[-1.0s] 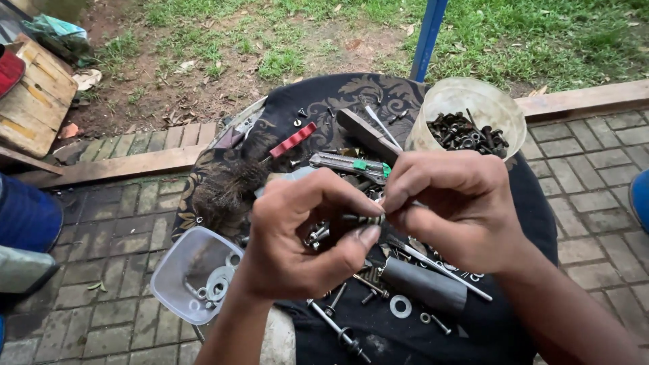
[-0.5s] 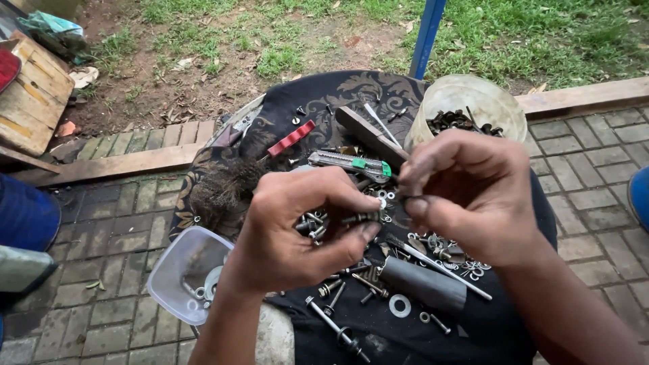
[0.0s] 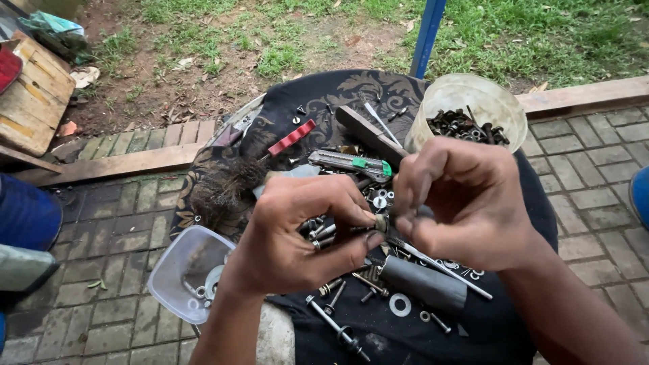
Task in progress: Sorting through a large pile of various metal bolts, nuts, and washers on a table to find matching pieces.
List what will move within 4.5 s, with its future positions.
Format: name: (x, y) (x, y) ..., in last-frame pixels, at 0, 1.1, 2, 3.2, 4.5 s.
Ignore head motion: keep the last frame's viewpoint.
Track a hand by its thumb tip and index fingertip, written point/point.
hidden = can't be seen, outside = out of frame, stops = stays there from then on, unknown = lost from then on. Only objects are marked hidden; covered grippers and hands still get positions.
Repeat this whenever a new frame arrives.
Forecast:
steel bolt with washers: (373, 223) (373, 209) (385, 207) (379, 190) (380, 185)
left hand: (382, 239)/(366, 231) (369, 222)/(358, 221) (383, 216)/(385, 205) (372, 199)/(368, 192) (372, 198)/(379, 180)
right hand: (391, 225)/(420, 206) (388, 205)/(385, 190) (395, 212)/(402, 203) (392, 188)/(385, 185) (388, 187)/(397, 180)

